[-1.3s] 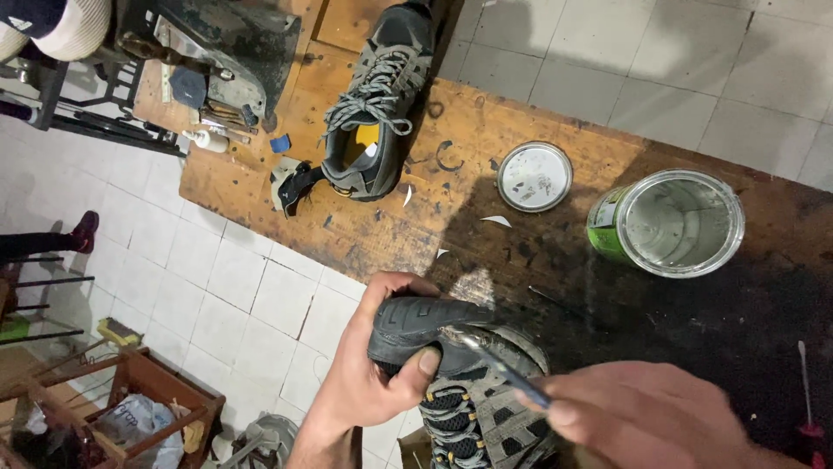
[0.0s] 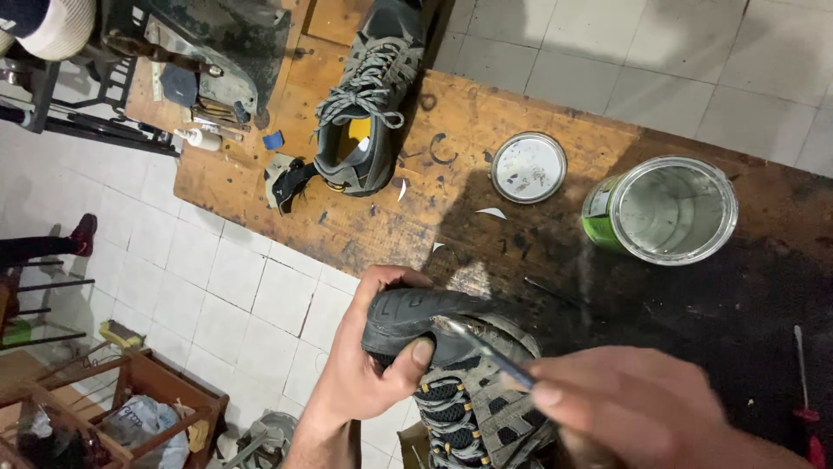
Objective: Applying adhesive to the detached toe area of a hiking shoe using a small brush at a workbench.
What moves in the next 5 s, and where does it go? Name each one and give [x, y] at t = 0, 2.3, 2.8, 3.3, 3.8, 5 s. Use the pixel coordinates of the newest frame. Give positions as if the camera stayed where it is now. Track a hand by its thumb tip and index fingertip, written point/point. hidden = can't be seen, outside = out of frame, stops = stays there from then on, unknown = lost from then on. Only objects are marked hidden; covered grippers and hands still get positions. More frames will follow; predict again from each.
small brush with orange bristles: [523, 379] [635, 409] [598, 366] [594, 391] [603, 397] [593, 409]
left hand: [424, 348]/[422, 285] [423, 353]/[419, 295] [419, 362]/[415, 299] [420, 363]/[418, 298] [415, 361]/[413, 295] [414, 362]/[404, 291]
right hand: [550, 424]/[560, 400] [666, 424]/[641, 421] [641, 377]/[625, 362] [651, 408]/[628, 397] [619, 412]/[639, 401] [602, 439]/[621, 412]

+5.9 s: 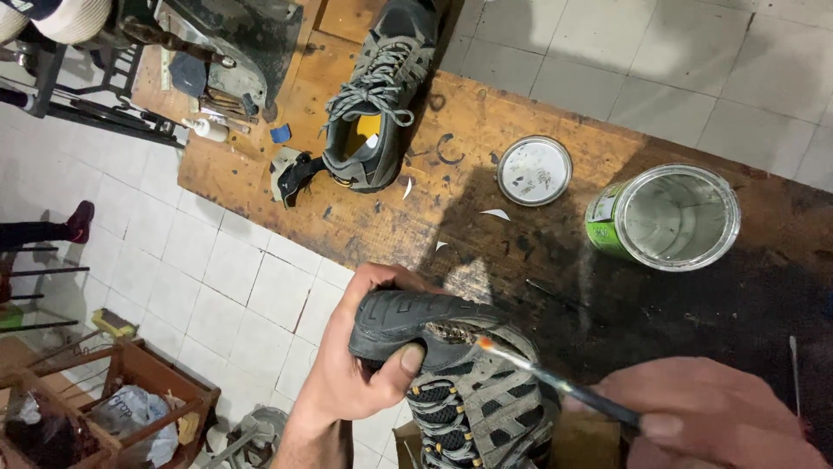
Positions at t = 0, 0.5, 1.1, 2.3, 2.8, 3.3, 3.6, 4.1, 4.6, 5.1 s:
grey hiking shoe with loose toe sole: [469, 401] [473, 402] [476, 399] [500, 392] [483, 395] [477, 399] stops
small brush with orange bristles: [612, 410] [560, 402] [643, 388] [777, 232] [721, 324] [662, 422] [636, 405] [604, 398] [597, 411] [630, 407]
left hand: [416, 357]/[411, 286] [420, 354]/[418, 288] [424, 347]/[419, 283] [456, 353]/[448, 280] [443, 354]/[440, 287] [448, 351]/[430, 283] [453, 356]/[433, 291] [456, 357]/[434, 289] [457, 358]/[435, 291] [452, 363]/[433, 293]
right hand: [648, 445]/[636, 414] [581, 425]/[592, 404] [740, 394]/[676, 404] [814, 221]/[806, 223] [765, 371]/[758, 375] outside/[678, 434] [668, 440]/[655, 412] [624, 447]/[633, 434] [621, 452]/[625, 447] [650, 457]/[659, 436]

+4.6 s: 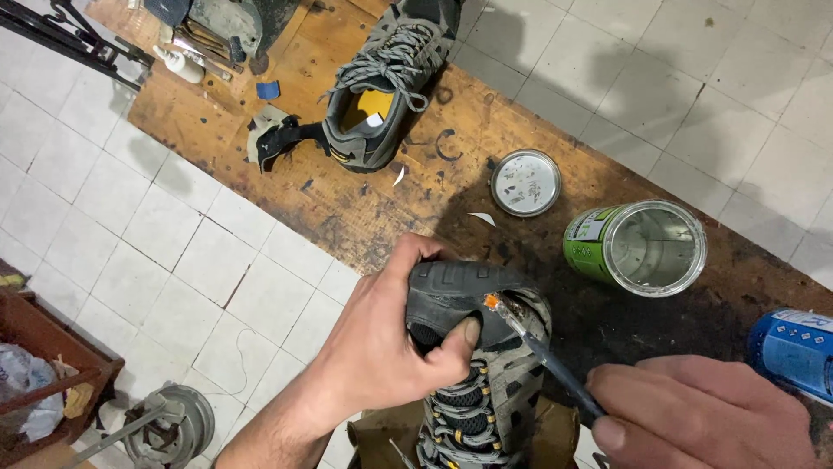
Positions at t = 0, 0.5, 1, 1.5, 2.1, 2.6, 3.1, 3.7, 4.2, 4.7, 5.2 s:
small brush with orange bristles: [581, 397] [609, 396] [608, 396] [611, 396] [602, 396] [624, 394] [643, 394] [638, 391] [596, 399] [584, 396] [585, 383]
left hand: [461, 335]/[447, 267] [456, 338]/[446, 268] [452, 343]/[444, 267] [450, 344]/[444, 270] [452, 343]/[445, 271] [451, 339]/[446, 268] [448, 328]/[445, 263] [445, 327]/[446, 257] [453, 336]/[449, 265] [459, 336]/[448, 265] [460, 333]/[444, 263]
right hand: [598, 435]/[604, 430] [620, 441]/[636, 422] [625, 418]/[643, 417] [636, 412]/[645, 413] [615, 418]/[642, 414] [641, 405]/[664, 400] [650, 388]/[673, 392] [666, 418]/[658, 390] [590, 433]/[631, 421] [612, 464]/[609, 431] [597, 436]/[615, 407]

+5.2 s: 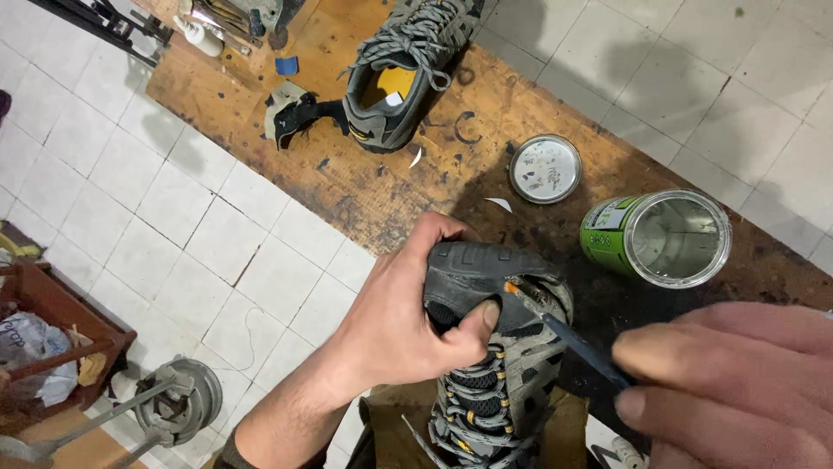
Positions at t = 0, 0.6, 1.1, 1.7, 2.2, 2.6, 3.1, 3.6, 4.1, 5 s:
grey hiking shoe with loose toe sole: [497, 360] [499, 358] [499, 359] [501, 356] [505, 350] [504, 346] [491, 340] [488, 345] [498, 350] [482, 356]
small brush with orange bristles: [609, 373] [634, 394] [644, 373] [659, 372] [640, 359] [639, 347] [704, 349] [829, 345] [707, 306] [526, 187]
left hand: [479, 318]/[464, 246] [480, 318]/[470, 244] [472, 317]/[467, 243] [464, 306]/[469, 235] [464, 291]/[468, 232] [465, 283]/[465, 227] [470, 262]/[464, 222] [477, 257]/[466, 223] [483, 274]/[471, 235] [473, 284]/[456, 235]
right hand: [620, 427]/[641, 398] [656, 457]/[683, 430] [689, 401]/[650, 356] [674, 380]/[639, 355] [657, 380]/[648, 365] [650, 356]/[652, 344] [813, 388]/[784, 359] outside [707, 342]/[710, 317] [499, 231]/[523, 217]

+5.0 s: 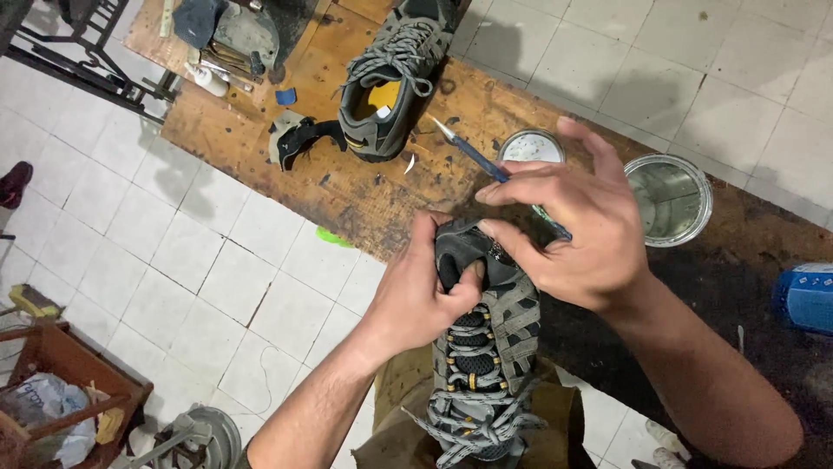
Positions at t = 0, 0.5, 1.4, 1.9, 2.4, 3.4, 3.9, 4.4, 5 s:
grey hiking shoe with loose toe sole: [485, 343] [484, 346] [508, 345] [507, 339] [501, 346] [505, 351] stops
small brush with orange bristles: [501, 177] [643, 211] [742, 241] [765, 258] [743, 369] [609, 303] [615, 310] [608, 311] [597, 322]
left hand: [470, 276]/[449, 234] [469, 277]/[454, 242] [489, 295]/[475, 252] [487, 295]/[471, 249] [480, 306]/[467, 255] [488, 312]/[475, 258] [491, 315]/[477, 262] stops
right hand: [484, 221]/[501, 203] [655, 271]/[640, 235] [754, 241]/[750, 238] [800, 252]/[798, 256] [719, 433]/[701, 433] [652, 315]/[629, 302] [664, 322]/[646, 307] [659, 325]/[633, 309] [625, 339]/[609, 320]

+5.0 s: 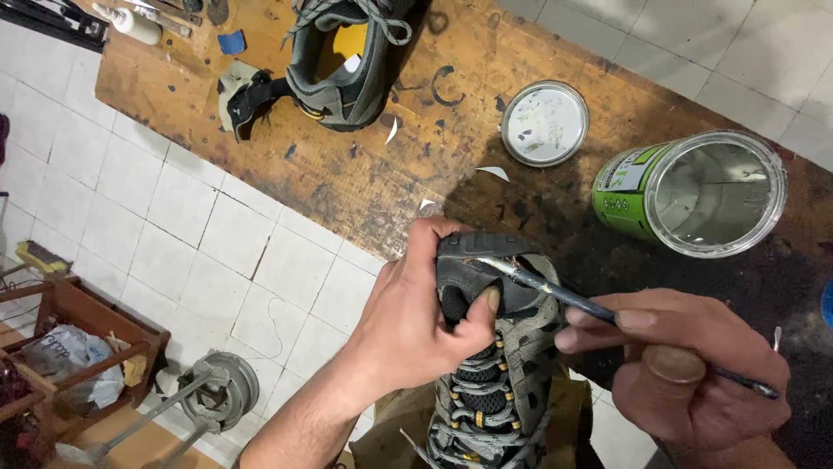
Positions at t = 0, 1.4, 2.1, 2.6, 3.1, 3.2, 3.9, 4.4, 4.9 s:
small brush with orange bristles: [617, 320] [640, 345] [644, 318] [629, 337] [616, 346] [620, 346] [611, 346] [637, 322] [639, 343]
left hand: [485, 304]/[462, 238] [476, 307]/[455, 238] [473, 304]/[456, 234] stops
right hand: [653, 345]/[634, 321] [656, 376]/[670, 339] [684, 342]/[648, 315] [670, 355]/[636, 344] [634, 376]/[652, 345] [626, 370]/[649, 339] [639, 360]/[658, 350] [660, 330]/[645, 322] [670, 382]/[655, 337]

